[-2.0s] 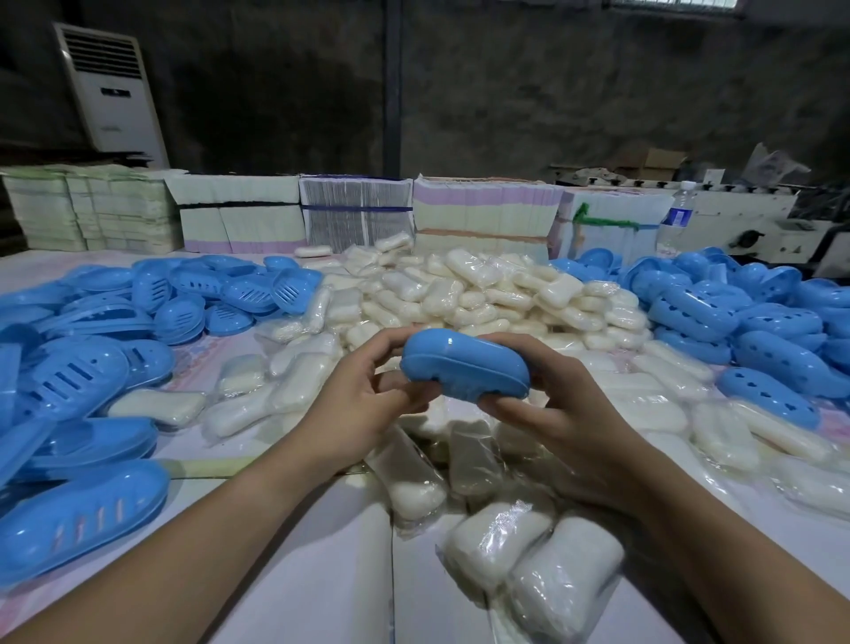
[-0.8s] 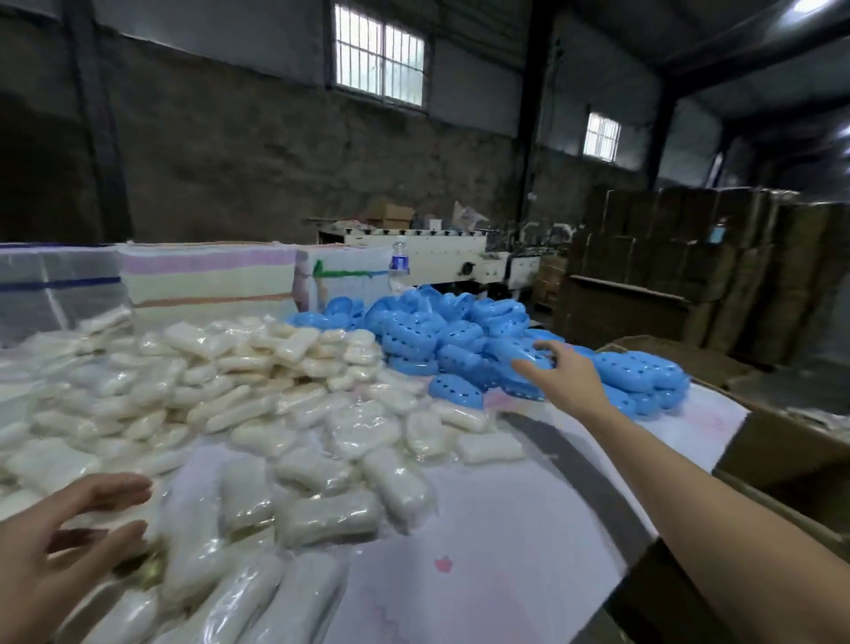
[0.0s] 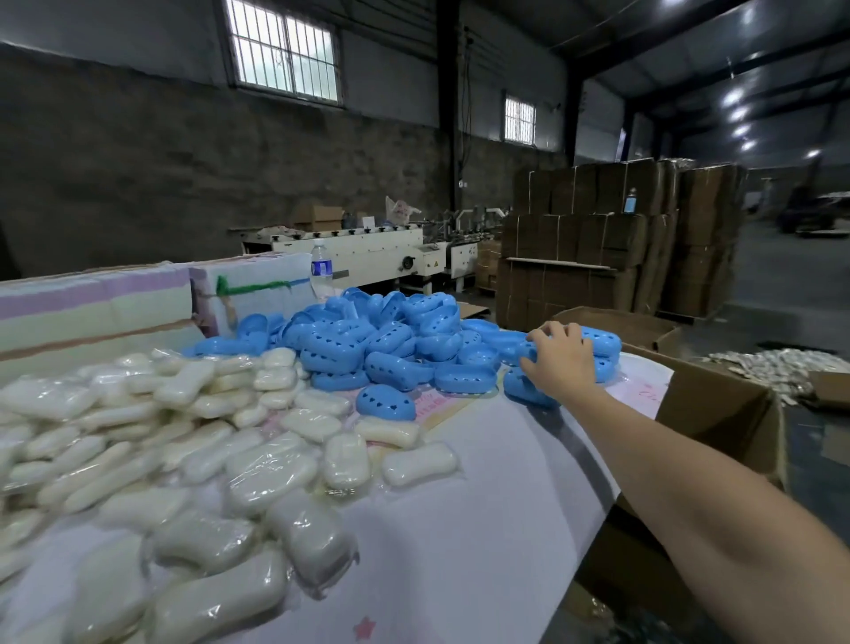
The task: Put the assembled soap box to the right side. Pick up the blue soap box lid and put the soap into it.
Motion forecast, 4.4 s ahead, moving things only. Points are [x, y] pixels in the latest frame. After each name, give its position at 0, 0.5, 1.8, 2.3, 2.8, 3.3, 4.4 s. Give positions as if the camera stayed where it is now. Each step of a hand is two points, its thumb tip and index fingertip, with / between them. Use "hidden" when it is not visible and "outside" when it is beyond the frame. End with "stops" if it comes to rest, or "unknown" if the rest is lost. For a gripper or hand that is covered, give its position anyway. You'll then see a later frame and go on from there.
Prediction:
assembled blue soap box: [498, 357] [532, 358] stops

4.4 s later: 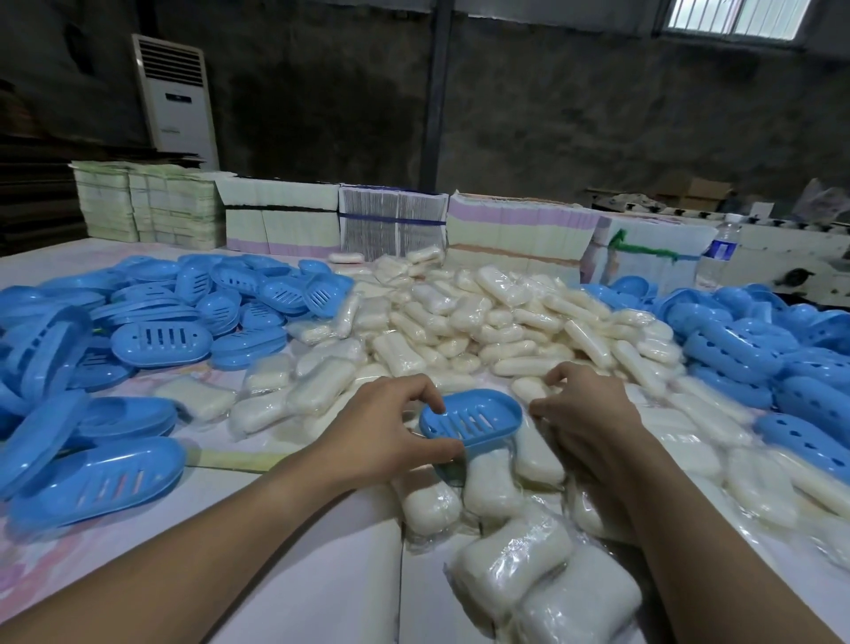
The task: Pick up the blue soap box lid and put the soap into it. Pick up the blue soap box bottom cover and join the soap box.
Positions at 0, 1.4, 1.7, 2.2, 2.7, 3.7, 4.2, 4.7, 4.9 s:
blue slotted soap box lid: [471, 418] [467, 431] [469, 430] [475, 430] [476, 430] [481, 422] [469, 404] [458, 395] [460, 400]
wrapped white soap bar: [531, 392] [460, 424] [468, 423] [474, 422] [476, 423] hidden hidden hidden hidden
blue perforated soap box bottom cover: [804, 445] [804, 445] [804, 445] [794, 432] [639, 349] [472, 410] [475, 394] [467, 384] [470, 388]
left hand: [462, 450]/[444, 412] [445, 454]/[443, 384] [446, 459]/[453, 399] [462, 469]/[457, 387] [464, 482]/[456, 387] [463, 454]/[450, 374] [462, 402]/[449, 359] [457, 372]/[468, 356] [459, 371]/[471, 360]
right hand: [532, 407]/[544, 381] [498, 427]/[486, 402] [600, 363]/[596, 340] [785, 433]/[827, 445] [634, 376]/[645, 332] [489, 436]/[467, 381] [468, 438]/[455, 355] [462, 388]/[462, 335] [464, 393]/[459, 337]

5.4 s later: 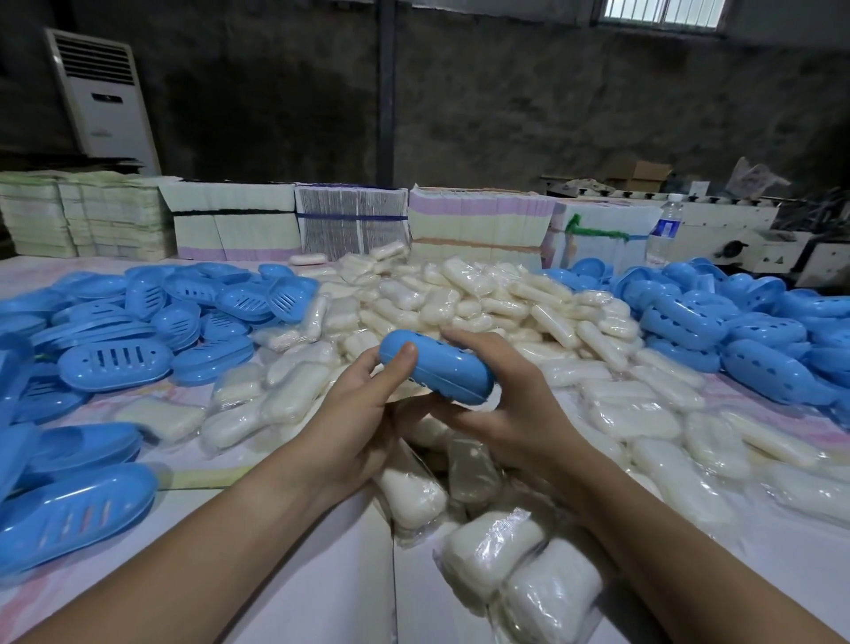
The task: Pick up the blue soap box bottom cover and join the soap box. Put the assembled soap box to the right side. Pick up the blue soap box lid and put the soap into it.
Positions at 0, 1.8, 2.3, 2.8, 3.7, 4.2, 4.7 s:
blue slotted soap box lid: [434, 374] hidden hidden outside hidden hidden hidden
blue perforated soap box bottom cover: [438, 364] hidden hidden outside stops
blue slotted soap box lid: [212, 357] hidden hidden hidden hidden [231, 345] [320, 308]

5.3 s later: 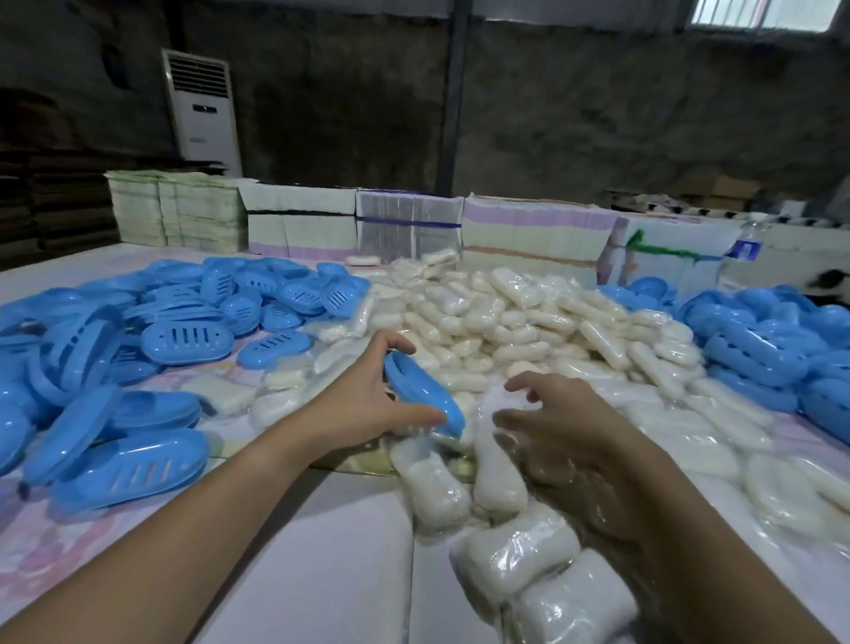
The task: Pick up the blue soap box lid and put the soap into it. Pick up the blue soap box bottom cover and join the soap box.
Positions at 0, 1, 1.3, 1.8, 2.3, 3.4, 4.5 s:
blue slotted soap box lid: [424, 393] [454, 408] [465, 416] [453, 410] [452, 413] [446, 418] [455, 419]
wrapped white soap bar: hidden [488, 384] [483, 386] [447, 403] [450, 408] stops
blue perforated soap box bottom cover: [830, 406] [830, 406] [830, 406] [830, 406] [830, 406] [841, 404] [488, 384]
left hand: [449, 419]/[420, 352] [463, 440]/[447, 375] [472, 449]/[454, 388] [462, 441]/[440, 375] [458, 444]/[445, 372] [431, 438]/[429, 379] [461, 448]/[461, 392]
right hand: [496, 413]/[505, 384] [496, 355]/[520, 345] [505, 350]/[523, 376] [483, 399]/[487, 418] [589, 355]/[585, 339] outside [500, 347]/[489, 358]

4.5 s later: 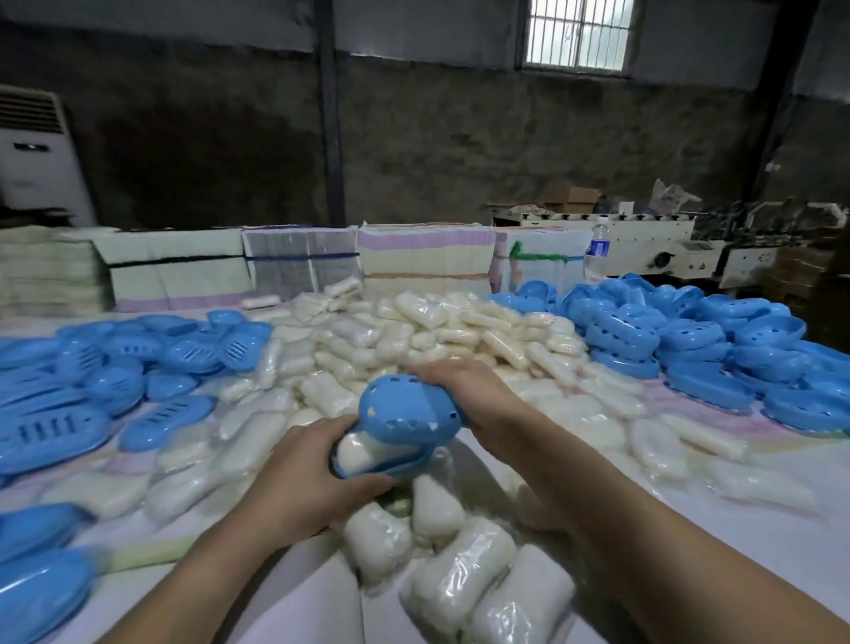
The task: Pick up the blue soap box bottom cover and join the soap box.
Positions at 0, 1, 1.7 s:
blue slotted soap box lid: [382, 454] [370, 402] [390, 415]
wrapped white soap bar: [375, 450] [359, 393] hidden
blue perforated soap box bottom cover: [409, 410] [393, 388] [389, 406]
left hand: [393, 482]/[384, 425] [374, 415]/[379, 387] [376, 413]/[388, 385]
right hand: [414, 373]/[406, 385] [383, 424]/[385, 359] [382, 413]/[372, 362]

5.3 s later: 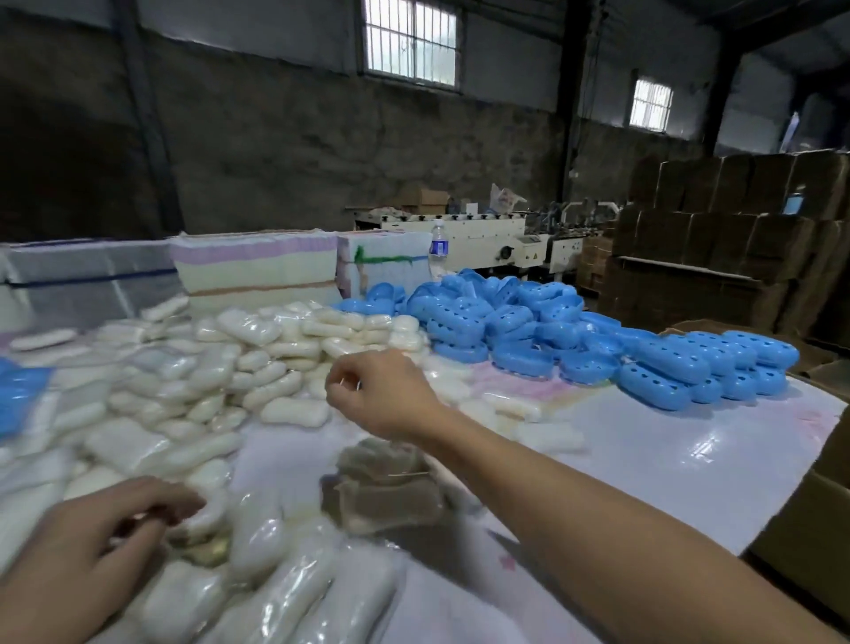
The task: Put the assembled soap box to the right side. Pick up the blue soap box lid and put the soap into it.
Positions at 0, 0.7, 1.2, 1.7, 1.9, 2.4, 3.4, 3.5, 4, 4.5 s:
blue slotted soap box lid: outside outside outside outside [77, 414] [212, 492] [217, 500] [212, 500] [213, 501] [218, 496]
wrapped white soap bar: [295, 412] [295, 412] [295, 412] [295, 412] hidden hidden [238, 472] [228, 480] [221, 488] [219, 484]

